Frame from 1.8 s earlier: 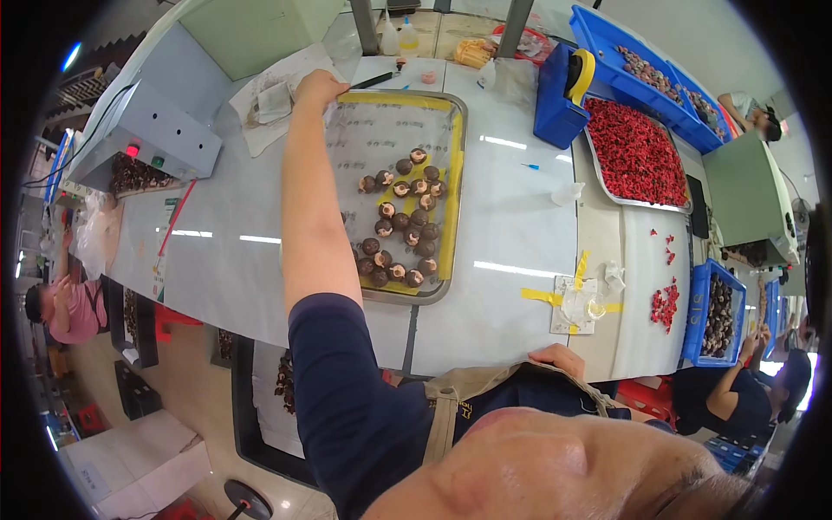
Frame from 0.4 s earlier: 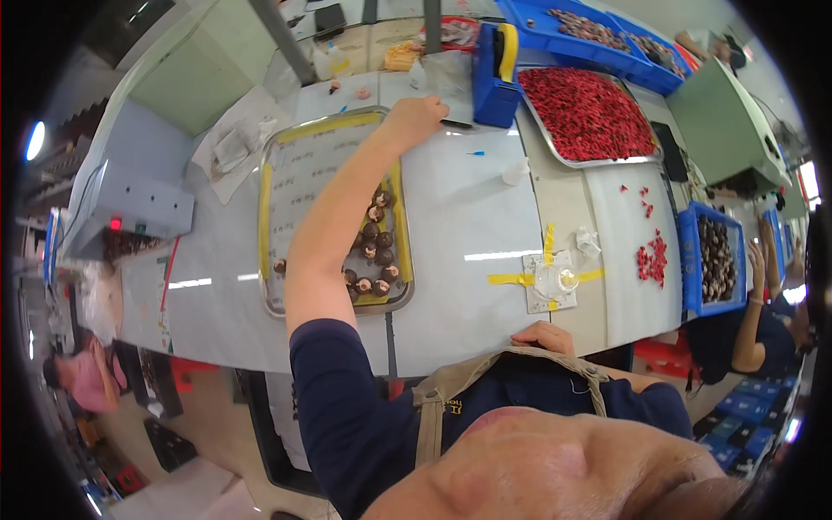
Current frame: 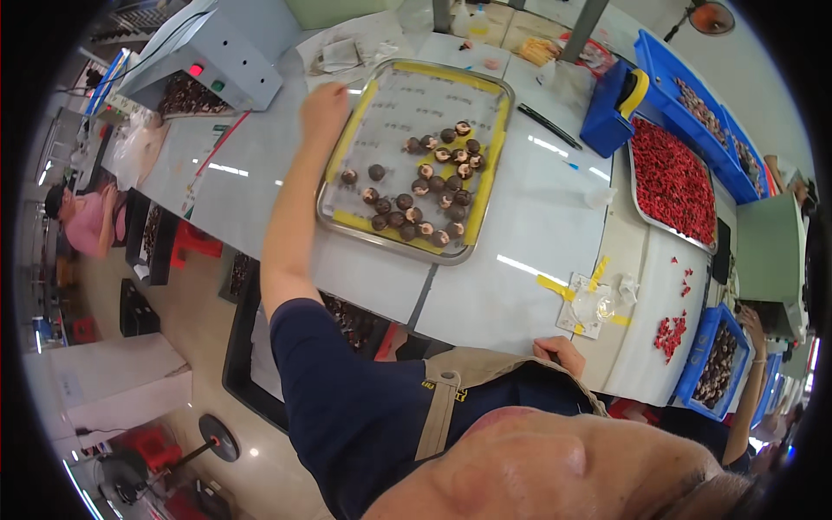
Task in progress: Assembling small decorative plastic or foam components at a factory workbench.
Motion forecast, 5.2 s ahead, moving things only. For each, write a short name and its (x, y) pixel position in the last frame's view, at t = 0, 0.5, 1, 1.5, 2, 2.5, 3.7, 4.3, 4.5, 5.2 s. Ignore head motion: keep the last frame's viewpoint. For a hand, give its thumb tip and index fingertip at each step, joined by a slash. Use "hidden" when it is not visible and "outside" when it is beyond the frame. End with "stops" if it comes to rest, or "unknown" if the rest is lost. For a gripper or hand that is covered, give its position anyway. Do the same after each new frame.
thin red stick: (221, 143) (221, 143) (224, 147) (333, 88) (536, 100) (556, 113) stops
yellow-lined metal tray: (419, 159) (419, 159) (419, 159) (419, 159) (419, 159) (419, 159) (414, 143) (409, 168) (421, 186) (426, 191)
left hand: (346, 89)/(343, 87) (232, 136)/(230, 135) (230, 134)/(230, 135) (328, 92)/(335, 89) (529, 101)/(532, 100) (522, 115)/(536, 104) (330, 189)/(321, 186) (326, 226)/(321, 212) (335, 242)/(329, 224) (310, 216)/(304, 203)
right hand: (536, 351)/(540, 346) (543, 346)/(547, 342) (543, 340)/(545, 341) (537, 338)/(542, 337) (527, 345)/(532, 339) (528, 346)/(532, 341) (526, 337)/(529, 333) (519, 348)/(521, 343) stops

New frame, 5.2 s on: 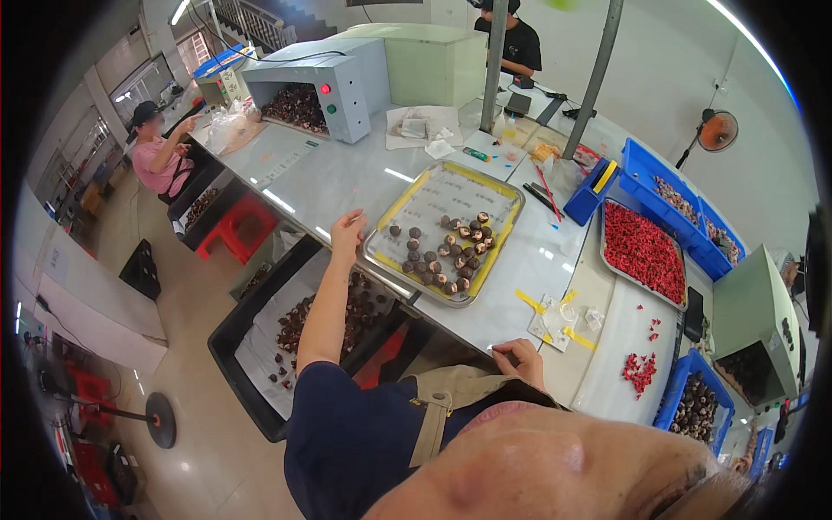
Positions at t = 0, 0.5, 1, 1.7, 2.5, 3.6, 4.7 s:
brown round-headed figurine: hidden (349, 228) (338, 214) (345, 217) hidden hidden hidden
left hand: (364, 217)/(361, 210) (347, 215)/(349, 209) (348, 209)/(339, 201) (356, 213)/(347, 204) (460, 153)/(445, 149) (424, 166)/(421, 167) (364, 203)/(362, 205)
right hand: (497, 355)/(500, 351) (497, 355)/(499, 351) (497, 357)/(500, 351) (496, 357)/(498, 352) (498, 357)/(500, 350) (503, 355)/(501, 353) outside

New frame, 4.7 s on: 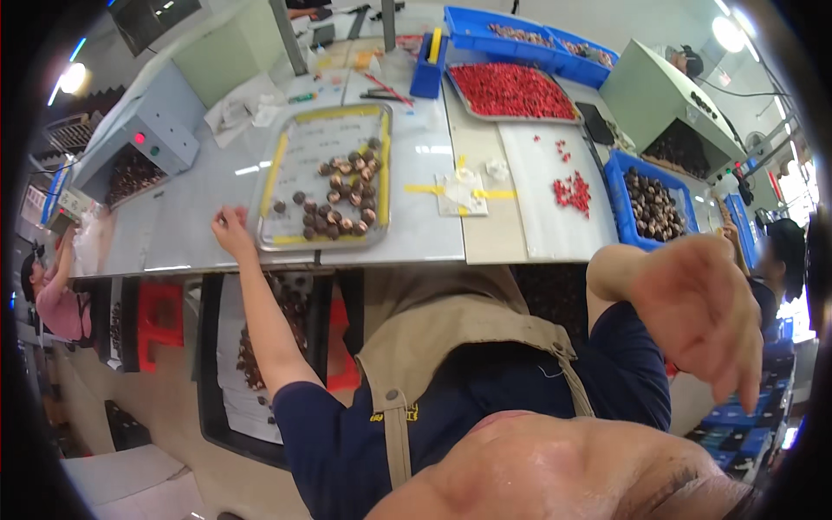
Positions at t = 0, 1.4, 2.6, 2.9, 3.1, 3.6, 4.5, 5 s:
right hand: (729, 389)/(736, 418) (720, 268)/(700, 291) (688, 222)/(669, 237) (681, 225)/(660, 239) (679, 232)/(658, 243) (678, 240)/(654, 253) (657, 248)/(618, 257) (649, 258)/(613, 262)

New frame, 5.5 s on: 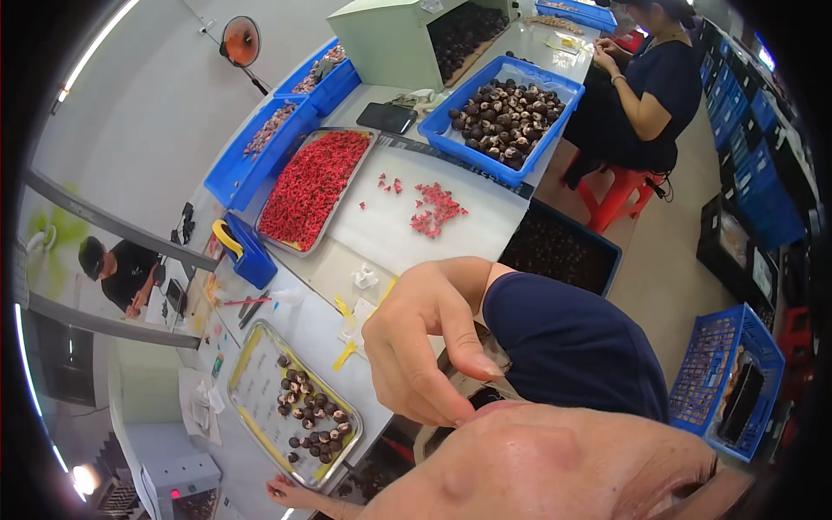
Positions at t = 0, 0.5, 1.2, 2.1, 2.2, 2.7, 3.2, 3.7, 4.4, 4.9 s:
brown round-headed figurine: hidden hidden hidden (280, 506) (279, 510) (364, 390) (370, 387) (379, 380) (380, 380) (387, 381)
small red plastic part: (363, 205) (363, 205) (363, 205) (363, 205) (363, 205) (363, 205) (368, 198) (372, 288) (391, 280) (409, 269)
left hand: (269, 482)/(268, 482) (268, 479)/(267, 481) (264, 458)/(260, 459) (268, 496)/(271, 498) (266, 501)/(268, 501) (355, 402)/(347, 380) (362, 397)/(362, 375) (369, 391)/(372, 373) (384, 388)/(372, 374) (374, 390)/(376, 370)
right hand: (510, 377)/(471, 417) (486, 266)/(426, 328) (511, 266)/(398, 301) (393, 298)/(382, 295) (397, 284)/(388, 279) (373, 211)/(371, 208) (370, 198)/(367, 190) (373, 281)/(370, 279) (397, 271)/(394, 266) (417, 261)/(413, 256)

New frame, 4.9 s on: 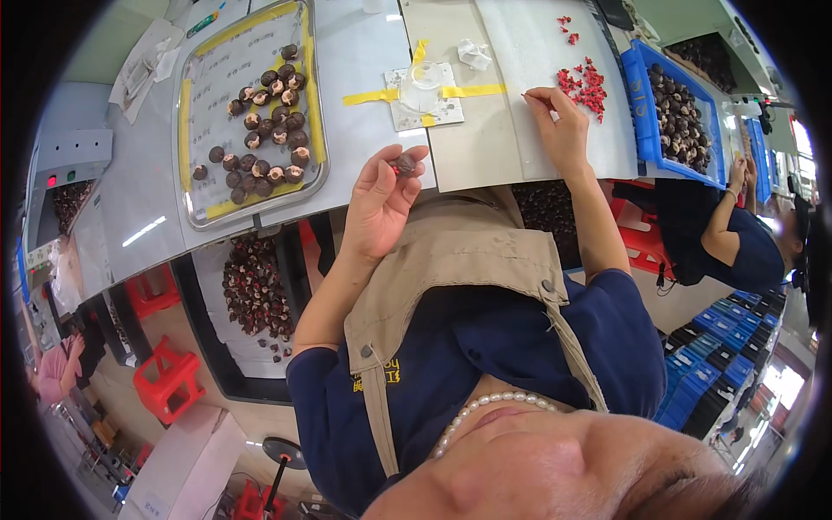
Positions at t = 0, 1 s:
brown round-headed figurine: (403, 165) (420, 170)
left hand: (382, 161)/(401, 142) (402, 168)/(405, 134)
right hand: (533, 99)/(534, 92) (413, 191)/(404, 152)

